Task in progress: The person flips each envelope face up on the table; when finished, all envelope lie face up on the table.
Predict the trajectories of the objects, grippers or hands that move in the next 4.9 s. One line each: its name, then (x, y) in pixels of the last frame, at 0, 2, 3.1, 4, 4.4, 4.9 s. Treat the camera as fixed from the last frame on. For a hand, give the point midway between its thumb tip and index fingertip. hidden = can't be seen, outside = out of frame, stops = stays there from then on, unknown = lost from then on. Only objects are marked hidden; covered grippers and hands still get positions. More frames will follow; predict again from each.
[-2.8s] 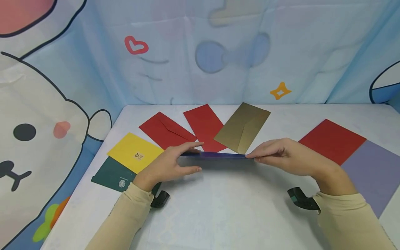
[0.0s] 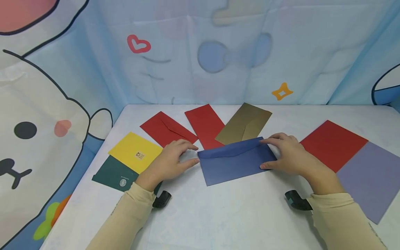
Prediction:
dark blue envelope: (237, 161) (283, 131) (288, 130) stops
large red envelope: (327, 151) (331, 152) hidden (234, 185) (234, 189) (226, 175)
left hand: (209, 155) (210, 157) (212, 160) (216, 167) (217, 171) (218, 172)

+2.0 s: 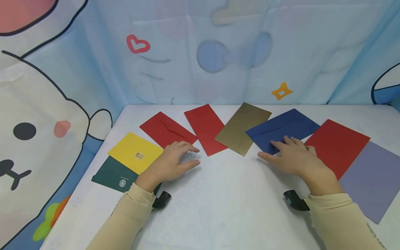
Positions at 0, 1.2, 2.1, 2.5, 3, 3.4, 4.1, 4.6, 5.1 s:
large red envelope: (331, 151) hidden (234, 185) (234, 189) (225, 176) (228, 177) stops
left hand: (210, 157) (211, 160) (216, 168) (217, 171) (218, 172) (214, 181) (214, 182) (216, 181) (218, 178)

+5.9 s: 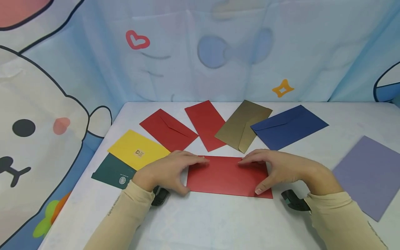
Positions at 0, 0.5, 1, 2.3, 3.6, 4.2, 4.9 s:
large red envelope: (229, 176) (229, 176) (229, 176) (230, 168) (231, 148) (229, 155) (229, 161)
left hand: (210, 174) (212, 171) (207, 178) (206, 169) (211, 135) (207, 143) (210, 153)
right hand: (256, 175) (256, 176) (257, 174) (257, 170) (265, 143) (262, 147) (259, 154)

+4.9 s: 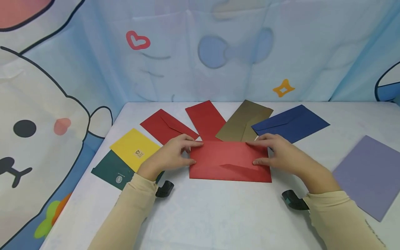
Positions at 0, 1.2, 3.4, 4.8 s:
large red envelope: (230, 161) (237, 168) (260, 174) (260, 174)
lavender envelope: (372, 176) (372, 176) (358, 166) (360, 177)
right hand: (260, 154) (245, 168) (324, 163) (350, 181)

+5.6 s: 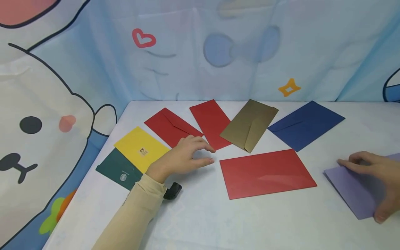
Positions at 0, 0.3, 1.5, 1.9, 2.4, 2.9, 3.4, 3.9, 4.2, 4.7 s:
lavender envelope: (376, 184) (375, 187) (334, 178) (269, 169) (255, 174) (253, 172) (252, 172) (252, 171) (255, 169) (259, 164)
left hand: (224, 157) (224, 157) (227, 159) (220, 150) (229, 166) (232, 175) (230, 176) (233, 170) (235, 165) (235, 153)
right hand: (361, 183) (351, 187) (305, 178) (244, 170) (259, 170) (283, 176) (283, 178) (283, 178) (281, 175) (281, 166)

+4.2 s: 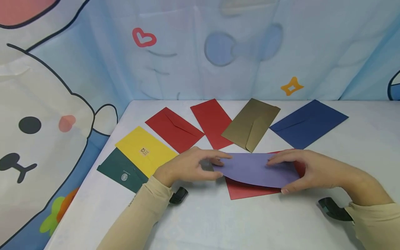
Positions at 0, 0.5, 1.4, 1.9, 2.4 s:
lavender envelope: (256, 169) (261, 164) (254, 152) (251, 156) hidden
left hand: (237, 165) (236, 153) (229, 140) (229, 146) unknown
right hand: (283, 176) (283, 167) (291, 143) (289, 150) unknown

